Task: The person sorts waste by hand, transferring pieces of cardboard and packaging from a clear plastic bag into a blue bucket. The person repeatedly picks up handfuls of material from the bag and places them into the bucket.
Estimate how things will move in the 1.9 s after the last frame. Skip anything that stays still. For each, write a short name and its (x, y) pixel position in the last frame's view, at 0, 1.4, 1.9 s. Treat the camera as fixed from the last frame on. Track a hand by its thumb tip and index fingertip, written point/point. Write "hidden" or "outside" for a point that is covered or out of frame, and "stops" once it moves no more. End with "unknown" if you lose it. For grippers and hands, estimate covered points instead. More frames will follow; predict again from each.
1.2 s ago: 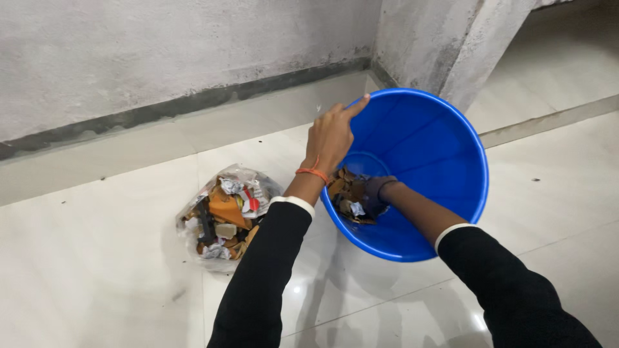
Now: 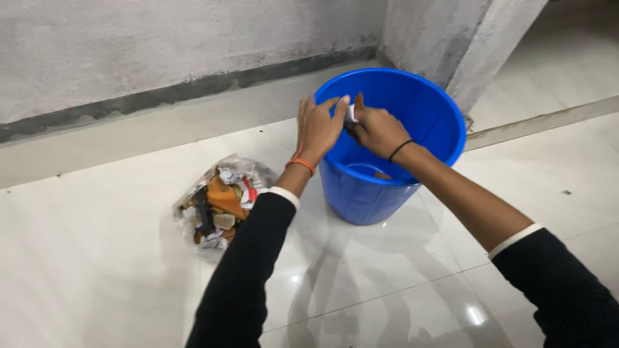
blue plastic bucket: (385, 147) (385, 147) (400, 152)
left hand: (348, 98)/(337, 94) (283, 155)/(285, 157) (387, 200)/(375, 199)
right hand: (351, 125)/(349, 126) (295, 172)/(286, 161) (386, 216)/(386, 206)

